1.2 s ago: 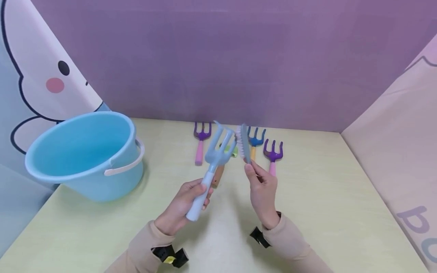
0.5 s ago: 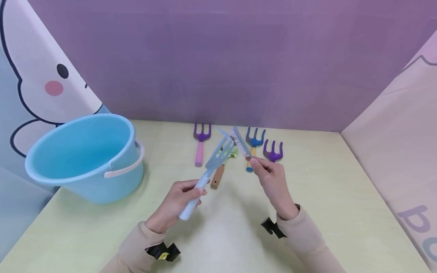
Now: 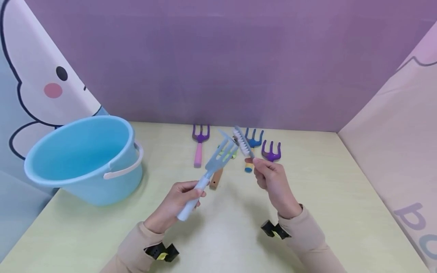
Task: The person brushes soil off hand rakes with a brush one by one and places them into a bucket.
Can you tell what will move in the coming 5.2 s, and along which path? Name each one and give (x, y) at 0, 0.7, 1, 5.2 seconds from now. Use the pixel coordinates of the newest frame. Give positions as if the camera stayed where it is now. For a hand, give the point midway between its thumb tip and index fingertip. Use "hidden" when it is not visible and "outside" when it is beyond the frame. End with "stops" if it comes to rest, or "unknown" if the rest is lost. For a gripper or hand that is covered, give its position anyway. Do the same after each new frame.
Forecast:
light blue hand rake: (208, 175) (204, 186) (204, 187) hidden
blue-gray scrub brush: (248, 151) (248, 159) (250, 159) (263, 159)
left hand: (203, 188) (196, 197) (197, 198) unknown
right hand: (247, 163) (256, 170) (256, 168) (264, 170)

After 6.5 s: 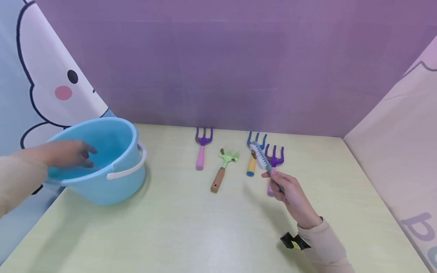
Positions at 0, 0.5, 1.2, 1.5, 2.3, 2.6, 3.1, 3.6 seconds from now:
left hand: (96, 159) (107, 135) (180, 160) (186, 160) (200, 161) (202, 161) (201, 156) unknown

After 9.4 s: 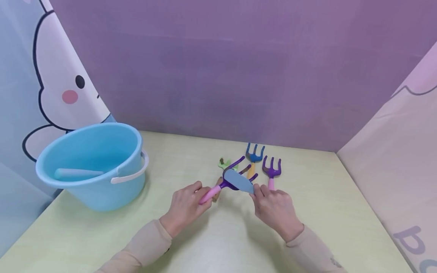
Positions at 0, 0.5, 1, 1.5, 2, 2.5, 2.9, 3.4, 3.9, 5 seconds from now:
blue-gray scrub brush: (244, 184) (247, 187) (246, 178) (242, 181) (241, 180) (237, 179) (235, 179) (233, 178) (232, 177) (235, 176)
right hand: (254, 191) (255, 194) (252, 188) (248, 190) (246, 191) (243, 187) (240, 187) (238, 186) (235, 185) (239, 187)

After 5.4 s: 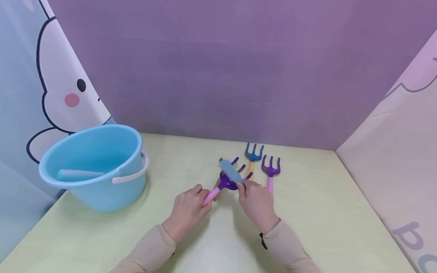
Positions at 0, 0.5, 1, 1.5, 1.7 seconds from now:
blue-gray scrub brush: (236, 177) (239, 175) (245, 174) (247, 177) hidden
right hand: (239, 188) (241, 186) (248, 185) (253, 184) unknown

